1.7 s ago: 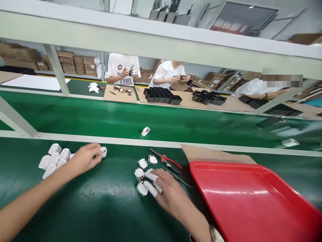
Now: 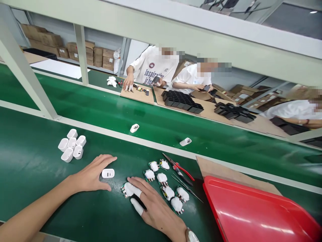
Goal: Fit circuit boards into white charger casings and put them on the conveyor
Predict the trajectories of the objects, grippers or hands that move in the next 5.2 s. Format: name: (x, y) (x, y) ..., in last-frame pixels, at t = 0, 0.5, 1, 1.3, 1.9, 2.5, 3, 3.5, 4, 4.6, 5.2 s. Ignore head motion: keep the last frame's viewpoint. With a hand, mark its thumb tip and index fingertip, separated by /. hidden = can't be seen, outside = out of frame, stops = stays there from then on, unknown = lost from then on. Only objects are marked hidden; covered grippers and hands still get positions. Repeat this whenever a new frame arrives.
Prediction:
white charger casing: (108, 173) (111, 180) (111, 179) (113, 179) (135, 172) (186, 142) stops
white charger casing: (78, 152) (78, 152) (78, 152) (78, 152) (78, 152) (78, 152) (81, 153) (116, 175) (112, 178) (116, 179) (128, 129)
circuit board with white padding: (128, 190) (118, 181) (115, 179) (112, 181) hidden hidden hidden hidden hidden hidden hidden
circuit board with white padding: (149, 175) (149, 175) (149, 175) (149, 175) (149, 175) (134, 176) (131, 179) (130, 184) (120, 178) (120, 177) hidden
circuit board with white padding: (154, 166) (154, 166) (154, 166) (154, 166) (154, 166) (154, 166) (154, 166) (154, 166) (154, 166) (154, 166) (145, 167)
left hand: (110, 184)/(117, 160) (119, 183)/(116, 172) (117, 179)/(116, 171) (119, 184)/(119, 174) (112, 179)/(113, 182) (118, 125)/(115, 119) (84, 160)/(83, 162) (116, 184)/(121, 166) (115, 184)/(121, 165) (114, 183)/(118, 179) (122, 135)/(122, 137)
right hand: (135, 197)/(127, 186) (124, 187)/(119, 175) (121, 186)/(116, 182) (120, 186)/(114, 178) (137, 182)/(134, 169) (154, 192)/(138, 177) (140, 186)/(133, 179) (137, 191)/(135, 177) (128, 187)/(122, 173) (124, 185)/(116, 176) (153, 178)/(147, 176)

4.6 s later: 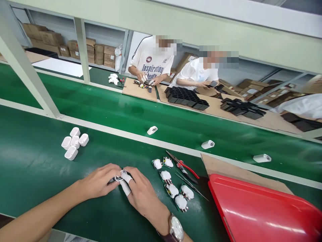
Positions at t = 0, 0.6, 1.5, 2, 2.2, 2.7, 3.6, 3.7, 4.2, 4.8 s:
white charger casing: (120, 177) (129, 127) (228, 150) stops
white charger casing: (84, 140) (84, 140) (114, 169) (112, 174) (113, 175) (115, 179) (118, 178) (121, 177) (124, 177) (138, 124)
circuit board with white padding: (157, 164) (148, 165) (134, 177) (124, 175) (126, 177) (121, 179) (119, 180) hidden hidden hidden
left hand: (117, 181)/(121, 177) (125, 133)/(124, 135) (116, 178)/(122, 160) (115, 185)/(119, 160) (116, 181)/(121, 169) (124, 182)/(122, 170) (122, 185)/(124, 173) (120, 186)/(121, 171) (117, 182)/(122, 183) (135, 123)/(132, 123)
right hand: (127, 183)/(119, 174) (157, 176)/(151, 174) (143, 184)/(134, 175) (131, 182)/(128, 172) (132, 184)/(130, 174) (128, 188)/(124, 178) (126, 186)/(120, 176) (126, 185)/(119, 177) (138, 185)/(138, 168) (164, 165)/(165, 163)

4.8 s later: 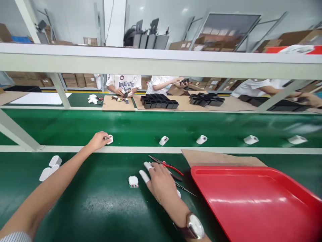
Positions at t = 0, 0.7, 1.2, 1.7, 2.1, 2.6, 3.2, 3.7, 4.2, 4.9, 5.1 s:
white charger casing: (109, 139) (164, 151) stops
white charger casing: hidden hidden (96, 189) (102, 198) (95, 199) (93, 196) (93, 197) (95, 193) (115, 144) (122, 145) (122, 145)
white charger casing: (45, 174) (45, 174) (45, 174) (45, 174) (45, 174) (45, 174) (45, 174) (45, 174) (45, 174) (45, 177) (64, 172)
circuit board with white padding: (133, 182) (116, 192) (113, 198) (98, 200) (97, 197) (91, 197) hidden hidden hidden hidden hidden
circuit board with white padding: (150, 167) (150, 167) (150, 167) (150, 167) (150, 167) (150, 167) (150, 167) (150, 167) (128, 185) (124, 191) (124, 191)
right hand: (145, 172)/(146, 169) (112, 200)/(118, 194) (122, 200)/(116, 192) (115, 204)/(108, 194) (117, 202)/(107, 192) (113, 204)/(103, 194) (109, 203)/(101, 193) (113, 198)/(103, 191) (131, 192)/(132, 191) (131, 197)/(122, 193) (127, 197)/(121, 190)

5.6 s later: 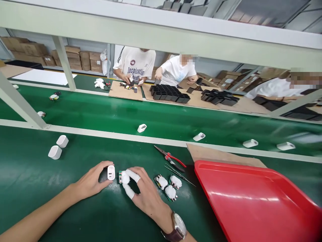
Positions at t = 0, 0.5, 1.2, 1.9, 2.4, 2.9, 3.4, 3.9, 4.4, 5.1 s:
white charger casing: (111, 173) (104, 178) (109, 180) (108, 182) (107, 181) (107, 184) (105, 182) (106, 183) (105, 181) (102, 178)
circuit board with white padding: (124, 177) (119, 177) (111, 180) (107, 182) (107, 182) (106, 183) (109, 181) (109, 181) (109, 181) (105, 177)
left hand: (109, 179)/(112, 164) (109, 189)/(112, 170) (111, 178)/(111, 173) (111, 185)/(111, 178) (109, 189)/(113, 175) (109, 192)/(112, 179) (109, 183)/(110, 175) (110, 181)/(111, 175) (107, 183)/(106, 174) (111, 185)/(109, 168)
right hand: (128, 181)/(125, 172) (123, 182)/(119, 173) (120, 187)/(112, 181) (107, 188)/(105, 181) (111, 187)/(109, 184) (112, 188)/(108, 186) (119, 184)/(115, 189) (115, 184)/(113, 191) (137, 174)/(131, 168) (145, 173)/(137, 168)

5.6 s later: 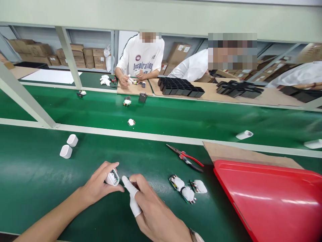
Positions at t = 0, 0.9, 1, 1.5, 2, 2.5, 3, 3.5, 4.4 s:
white charger casing: (112, 178) (110, 176) (111, 176) (118, 176) (129, 180) (121, 169) (125, 176) (117, 168) (120, 172)
circuit board with white padding: (115, 177) (113, 173) (114, 172) hidden hidden hidden (126, 173) (131, 168) (126, 174)
circuit board with white padding: (131, 122) (131, 122) (131, 122) (131, 122) (170, 124) (123, 161) stops
metal tweezers: hidden (123, 181) (125, 180) (163, 176) (193, 173) stops
left hand: (122, 187)/(119, 164) (115, 175)/(113, 158) (116, 174)/(114, 157) (119, 177)/(118, 166) (127, 178)/(130, 169) (118, 174)/(123, 159) (123, 179)/(126, 163) (118, 175)/(121, 162) (123, 179)/(125, 166)
right hand: (140, 200)/(131, 205) (124, 183)/(118, 172) (124, 181)/(118, 171) (189, 170)/(178, 160) (163, 126)/(165, 121) (124, 170)/(119, 158) (129, 178)/(125, 168) (135, 175)/(132, 165) (133, 179)/(128, 169)

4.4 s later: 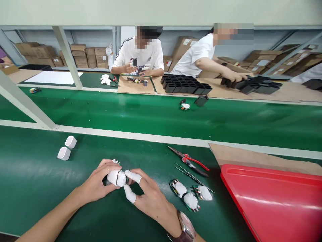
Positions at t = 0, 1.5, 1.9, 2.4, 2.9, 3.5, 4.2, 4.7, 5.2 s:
white charger casing: (114, 177) (125, 189) (137, 123) (144, 134) stops
white charger casing: (64, 153) (64, 153) (64, 153) (64, 154) (115, 173) (108, 175) (112, 182) stops
circuit board with white padding: (116, 162) (116, 162) (127, 174) (124, 173) (129, 182) (118, 183) (111, 188) (110, 187) (112, 185)
left hand: (119, 183)/(122, 169) (120, 185)/(121, 191) (135, 123)/(132, 124) (65, 155)/(61, 149) (115, 181)/(115, 168) (112, 188)/(113, 166) (113, 179)/(115, 172) (113, 180)/(114, 173) (118, 185)/(116, 175)
right hand: (129, 184)/(124, 173) (131, 175)/(125, 164) (125, 180)/(126, 172) (135, 180)/(123, 173) (133, 182)/(128, 173) (128, 186)/(124, 176) (121, 194)/(116, 183) (121, 194)/(115, 182) (120, 194)/(113, 183)

